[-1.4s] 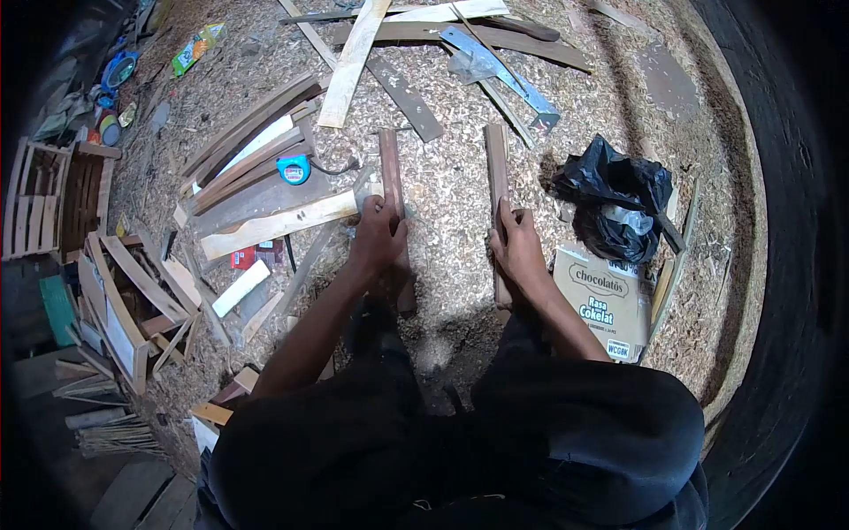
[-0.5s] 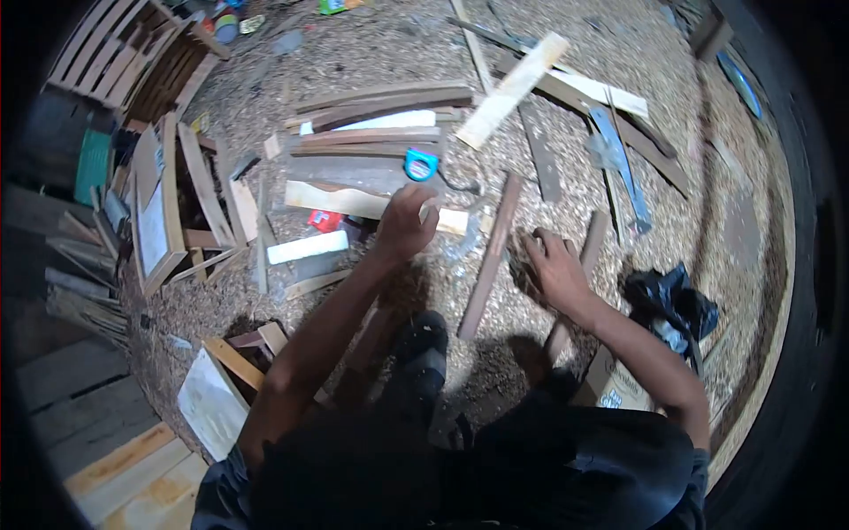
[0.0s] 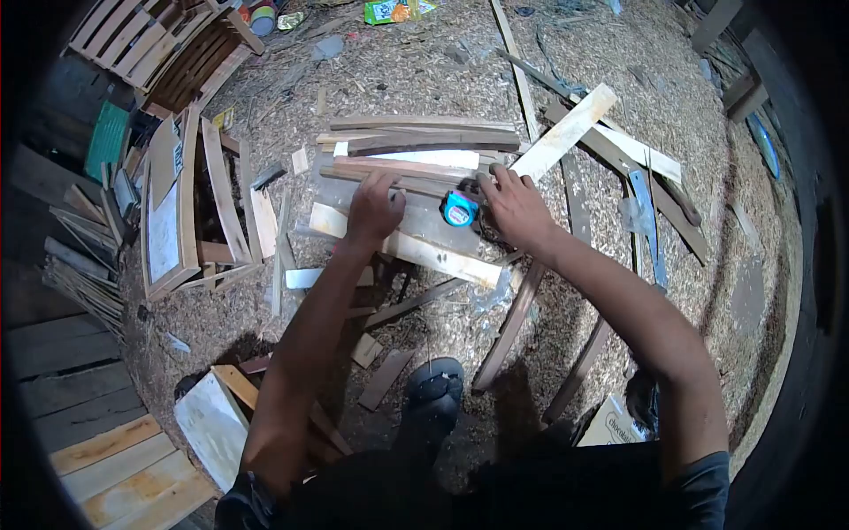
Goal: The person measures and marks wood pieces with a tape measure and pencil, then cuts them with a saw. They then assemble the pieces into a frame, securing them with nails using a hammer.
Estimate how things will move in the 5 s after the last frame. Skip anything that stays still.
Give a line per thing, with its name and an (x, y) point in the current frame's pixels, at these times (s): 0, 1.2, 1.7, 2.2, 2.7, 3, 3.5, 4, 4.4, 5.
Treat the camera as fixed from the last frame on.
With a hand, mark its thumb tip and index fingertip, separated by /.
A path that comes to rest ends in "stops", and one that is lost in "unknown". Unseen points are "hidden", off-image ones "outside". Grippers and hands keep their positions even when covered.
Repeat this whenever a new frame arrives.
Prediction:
reddish-brown wooden bar: (511, 322) (511, 322) (511, 322) (511, 322) (511, 322) (519, 312) (515, 311) (505, 310) stops
brown wooden bar: (588, 355) (588, 355) (588, 355) (588, 355) (596, 358) (594, 357) (608, 368) stops
long light-brown wooden bar: (422, 129) (411, 135) (475, 135) (592, 257) (614, 278) (614, 278) (614, 278) (614, 278) (609, 269) (616, 271)
left hand: (399, 192)/(395, 181) (365, 138)/(360, 130) (417, 131)/(412, 116) (531, 230)/(534, 216) (543, 262)/(521, 223) (539, 287)/(525, 244) (535, 276)/(537, 239) (533, 276)/(542, 236) (534, 278)/(535, 226) (564, 254)/(579, 224)
right hand: (493, 205)/(485, 178) (473, 141)/(470, 133) (543, 160)/(541, 137) (637, 290)/(642, 278) (607, 320)/(620, 326) (605, 325)/(622, 324) (608, 337)/(631, 327) (615, 296)/(626, 275) (620, 284)/(615, 264) (616, 313)/(641, 301)

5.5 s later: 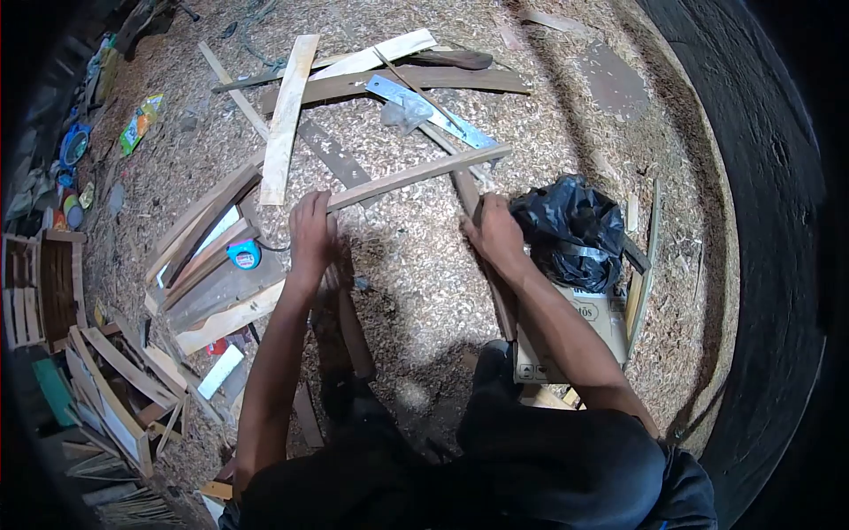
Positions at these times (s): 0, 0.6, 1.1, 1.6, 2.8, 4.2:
brown wooden bar: (491, 254) (484, 248) (438, 282) stops
long light-brown wooden bar: (415, 174) (397, 168) stops
wooden frame with white panel: (216, 501) (216, 501) (216, 501) (216, 501) outside (222, 516)
pale plank with a wavy edge: (239, 315) (239, 315) (239, 315) (239, 315) (239, 315) (223, 325)
left hand: (335, 215)/(326, 191) (332, 233)/(302, 202) (335, 313)/(318, 300) (277, 385)/(259, 377) outside (282, 381)/(258, 370)
right hand: (466, 219)/(487, 203) (461, 213)/(482, 196) (365, 274)/(369, 255) (329, 321)/(319, 292) (231, 524)/(211, 496) (297, 325)/(264, 301)

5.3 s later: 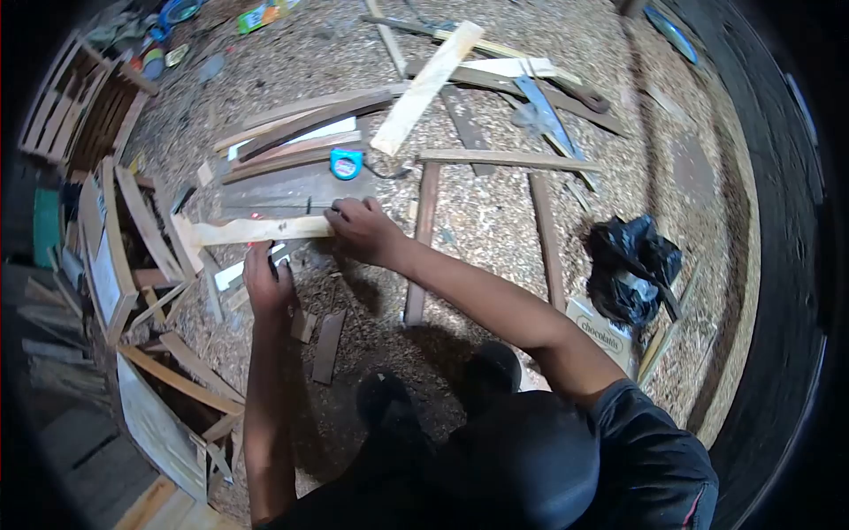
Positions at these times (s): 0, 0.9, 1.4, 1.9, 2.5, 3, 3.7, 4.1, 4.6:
black plastic bag: (633, 269) (633, 269) (651, 274) (644, 276) (671, 223) (658, 219) (652, 212) stops
Chocolatos cardboard piece: (597, 338) (597, 338) (597, 338) (597, 338) (597, 338) (597, 338) (588, 357) (637, 345) (643, 331)
left hand: (281, 260)/(273, 243) (446, 241)/(432, 201) (589, 269)/(614, 208) (623, 275)/(642, 253) (686, 230)/(693, 224) (649, 227)/(658, 204) (582, 315)/(576, 296) (642, 299)/(638, 276) (539, 245)/(534, 233)
right hand: (341, 239)/(332, 215) (560, 293)/(582, 287) (627, 299)/(667, 313) (647, 288)/(665, 274) (692, 233)/(697, 227) (659, 256)/(686, 246) (620, 344)/(640, 343) (678, 339)/(688, 339) (597, 264)/(609, 254)

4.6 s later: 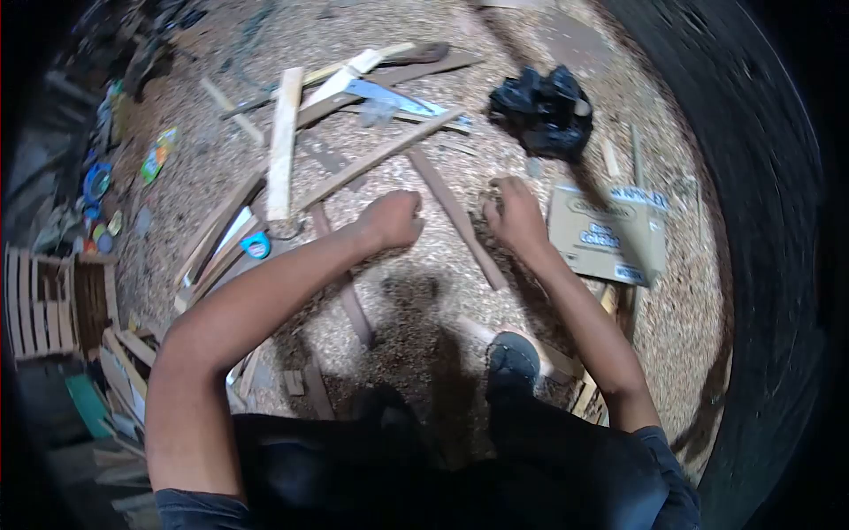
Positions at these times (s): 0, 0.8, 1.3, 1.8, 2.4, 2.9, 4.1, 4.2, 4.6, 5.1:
reddish-brown wooden bar: (341, 276) (339, 279) (335, 269) (339, 290) (327, 310) stops
brown wooden bar: (458, 217) (490, 216) (488, 221) (488, 221) (488, 221) (488, 221) (485, 218) (489, 219) (490, 230) (479, 236)
long light-brown wooden bar: (375, 158) (375, 158) (376, 154) (365, 175) (358, 201) (370, 211) (365, 206) (371, 205) stops
left hand: (419, 221)/(412, 213) (338, 247)/(322, 237) (318, 203)/(303, 209) (328, 243)/(319, 240) (316, 262)/(304, 262) (319, 255)/(311, 254) (367, 225)/(357, 195) (394, 215)/(389, 186) (384, 191)/(383, 179) (387, 195)/(384, 182)
right hand: (488, 203)/(497, 184) (476, 209)/(493, 198) (392, 166)/(371, 145) (366, 179)/(351, 170) (362, 207)/(348, 196) (377, 213)/(358, 205) (471, 195)/(486, 179) (475, 200)/(492, 191) (479, 213)/(494, 201) (466, 221)/(478, 202)

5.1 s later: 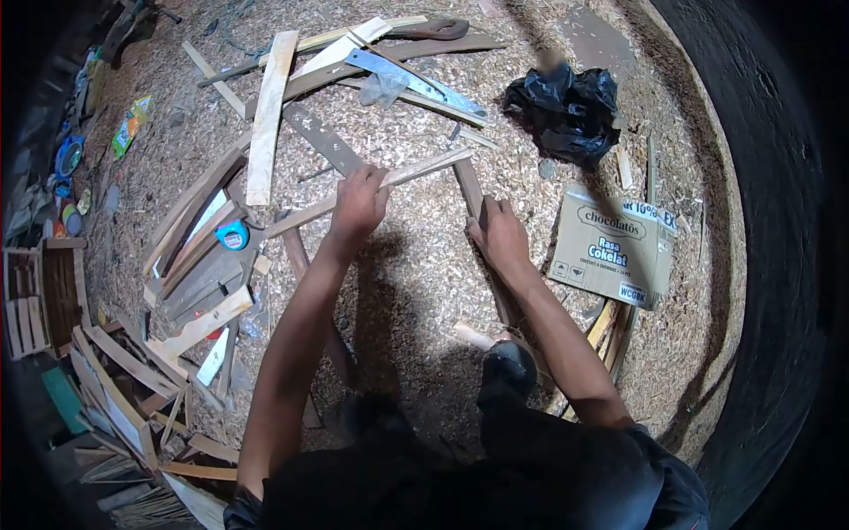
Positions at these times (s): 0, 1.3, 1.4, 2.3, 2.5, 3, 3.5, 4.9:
brown wooden bar: (488, 241) (467, 253) (466, 254) (492, 250) (491, 248) (492, 246) (483, 251) (493, 248)
left hand: (388, 186)/(386, 172) (287, 264)/(262, 252) (271, 239)/(255, 232) (268, 221)/(270, 219) (267, 221)/(272, 219) (288, 223)/(272, 213) (290, 223)/(271, 213) (274, 222)/(271, 224)
right hand: (474, 223)/(488, 203) (460, 212)/(486, 180) (455, 186)/(479, 151) (463, 170)/(480, 154) (473, 157)/(478, 158) (476, 154)/(484, 165) (440, 180)/(439, 151) (484, 153)/(485, 162)

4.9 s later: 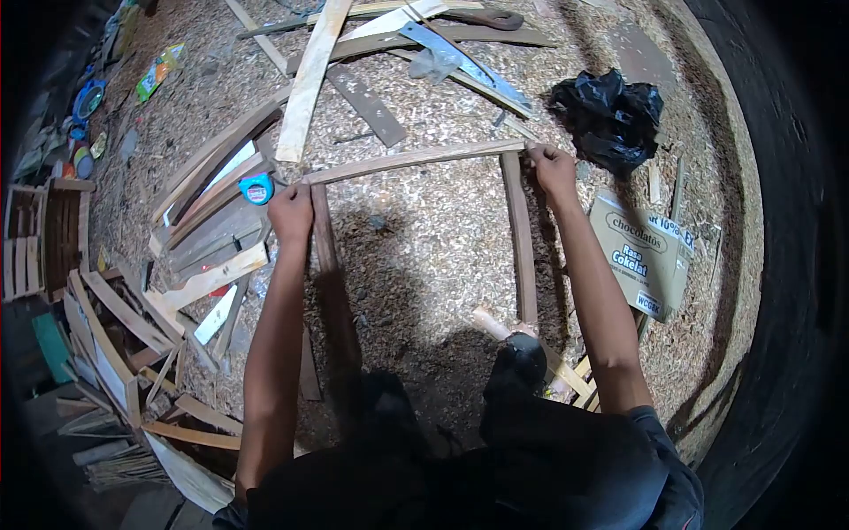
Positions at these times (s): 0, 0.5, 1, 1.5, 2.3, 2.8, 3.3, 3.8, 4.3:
left hand: (304, 180)/(299, 183) (304, 180)/(301, 184) (304, 179)/(301, 182) (304, 179)/(300, 183) (305, 180)/(302, 184) (304, 180)/(305, 188) (301, 182)/(304, 188) (338, 275)/(310, 251) (336, 273)/(315, 249)
right hand: (527, 144)/(525, 153) (495, 165)/(527, 152) (505, 171)/(526, 148) (508, 172)/(526, 158) (520, 141)/(527, 146) (521, 143)/(524, 155) (519, 145)/(524, 150) (521, 240)/(540, 220) (522, 242)/(539, 222)

